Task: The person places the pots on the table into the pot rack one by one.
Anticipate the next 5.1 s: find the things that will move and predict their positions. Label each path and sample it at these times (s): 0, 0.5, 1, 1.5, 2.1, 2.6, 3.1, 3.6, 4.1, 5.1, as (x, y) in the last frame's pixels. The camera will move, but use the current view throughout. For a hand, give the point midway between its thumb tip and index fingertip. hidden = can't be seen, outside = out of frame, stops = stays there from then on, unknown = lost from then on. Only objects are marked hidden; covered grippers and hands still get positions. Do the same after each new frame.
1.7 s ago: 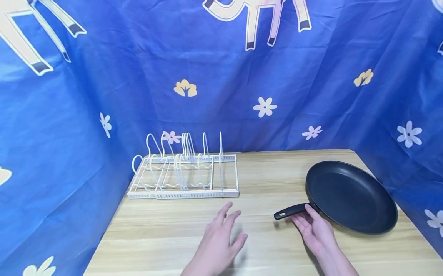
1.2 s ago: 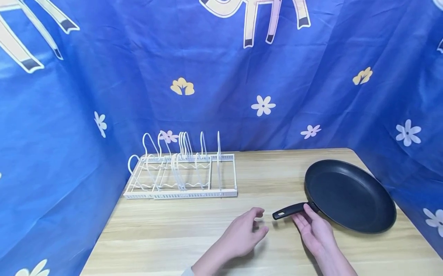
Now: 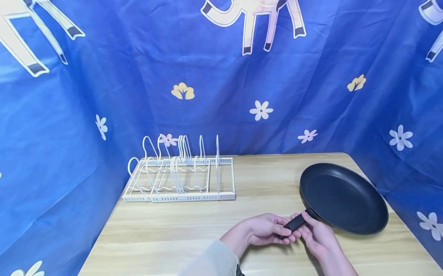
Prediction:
black frying pan: (342, 199) (333, 193) (329, 185) (325, 177) (319, 165) (303, 158) (292, 158) (287, 153) (286, 146) (219, 121)
left hand: (286, 234) (288, 243) (291, 248) (291, 248) (287, 249) (278, 256) (276, 257) (270, 254) (260, 253) (224, 243)
right hand: (291, 213) (290, 216) (288, 215) (286, 213) (282, 210) (271, 212) (266, 213) (259, 210) (248, 209) (200, 204)

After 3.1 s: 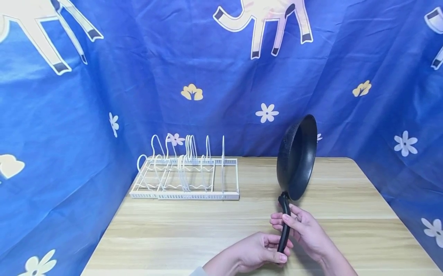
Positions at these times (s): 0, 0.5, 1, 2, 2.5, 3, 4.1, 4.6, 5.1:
black frying pan: (297, 159) (292, 154) (291, 147) (226, 121) (211, 132) (211, 145) (213, 156) stops
left hand: (278, 256) (273, 253) (263, 251) (229, 239) (222, 242) (222, 244) (221, 241) (221, 241) (218, 239)
right hand: (270, 213) (263, 210) (252, 207) (206, 200) (199, 201) (201, 208) (200, 209) (201, 208) (207, 211)

